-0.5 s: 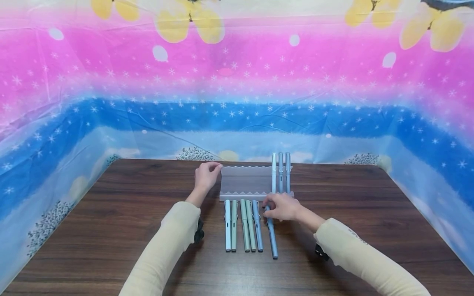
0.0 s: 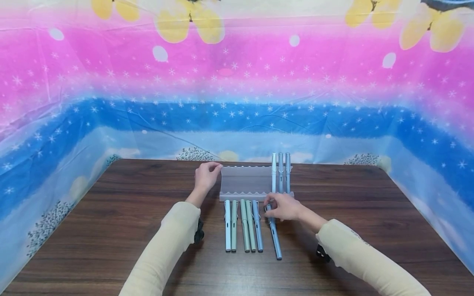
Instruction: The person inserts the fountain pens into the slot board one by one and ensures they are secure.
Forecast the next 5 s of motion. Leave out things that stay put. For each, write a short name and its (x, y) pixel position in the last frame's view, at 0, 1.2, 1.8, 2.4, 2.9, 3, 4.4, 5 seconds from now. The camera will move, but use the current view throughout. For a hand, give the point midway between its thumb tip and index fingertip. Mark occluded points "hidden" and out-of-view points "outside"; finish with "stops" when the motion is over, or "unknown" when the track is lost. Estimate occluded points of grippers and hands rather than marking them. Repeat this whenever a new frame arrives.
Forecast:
blue fountain pen: (274, 233) (275, 209) (275, 195) (273, 181) (274, 172) (274, 172) (270, 175) (269, 174)
right hand: (259, 206) (264, 182) (266, 172) (269, 159) (271, 153) (271, 153) (264, 158) (263, 159)

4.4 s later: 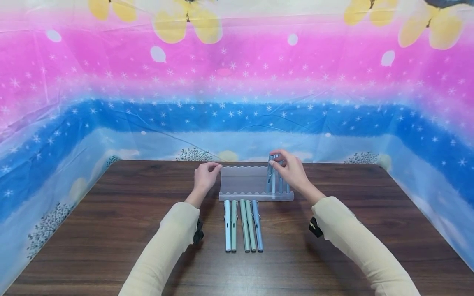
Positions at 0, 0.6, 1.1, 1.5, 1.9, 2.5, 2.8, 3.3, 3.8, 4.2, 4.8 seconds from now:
right hand: (264, 157) (262, 159) (261, 159) (260, 159) (260, 159) (261, 158) (262, 164) (259, 179) (254, 195) (251, 201) (250, 203)

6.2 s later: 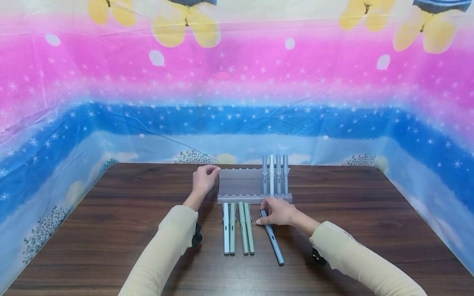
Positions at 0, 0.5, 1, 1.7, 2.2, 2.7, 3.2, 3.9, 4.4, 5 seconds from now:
blue fountain pen: (272, 237) (273, 236) (275, 231) (274, 218) (271, 203) (268, 190) (266, 183) (263, 174) stops
right hand: (255, 212) (255, 212) (256, 204) (259, 191) (259, 178) (260, 168) (258, 161) (257, 153) (258, 155) (256, 161)

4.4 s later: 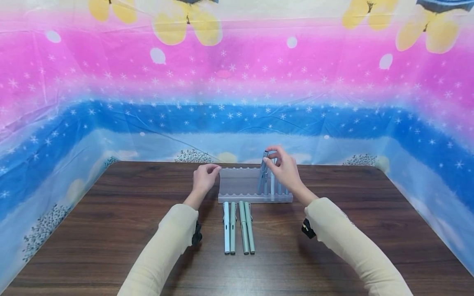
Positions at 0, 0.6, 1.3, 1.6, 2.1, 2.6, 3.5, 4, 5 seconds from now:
right hand: (259, 154) (257, 160) (254, 160) (255, 161) (254, 160) (253, 160) (254, 159) (256, 172) (248, 202)

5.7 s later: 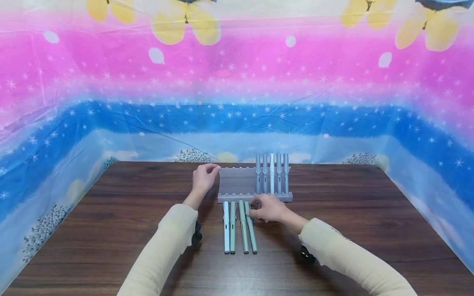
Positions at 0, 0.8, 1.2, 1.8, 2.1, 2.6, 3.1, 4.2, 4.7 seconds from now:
green fountain pen: (251, 227) (263, 230) (262, 230) (264, 231) (265, 228) (265, 221) (264, 210) (259, 179) (258, 174)
right hand: (244, 204) (246, 207) (243, 209) (246, 209) (247, 204) (250, 195) (251, 183) (254, 158) (256, 153)

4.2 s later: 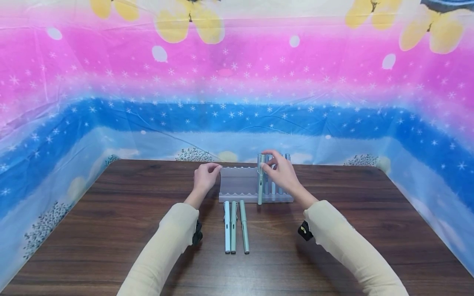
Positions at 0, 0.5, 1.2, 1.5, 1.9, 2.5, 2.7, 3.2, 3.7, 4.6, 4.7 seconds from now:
green fountain pen: (261, 179) (260, 174) (257, 174) (255, 175) stops

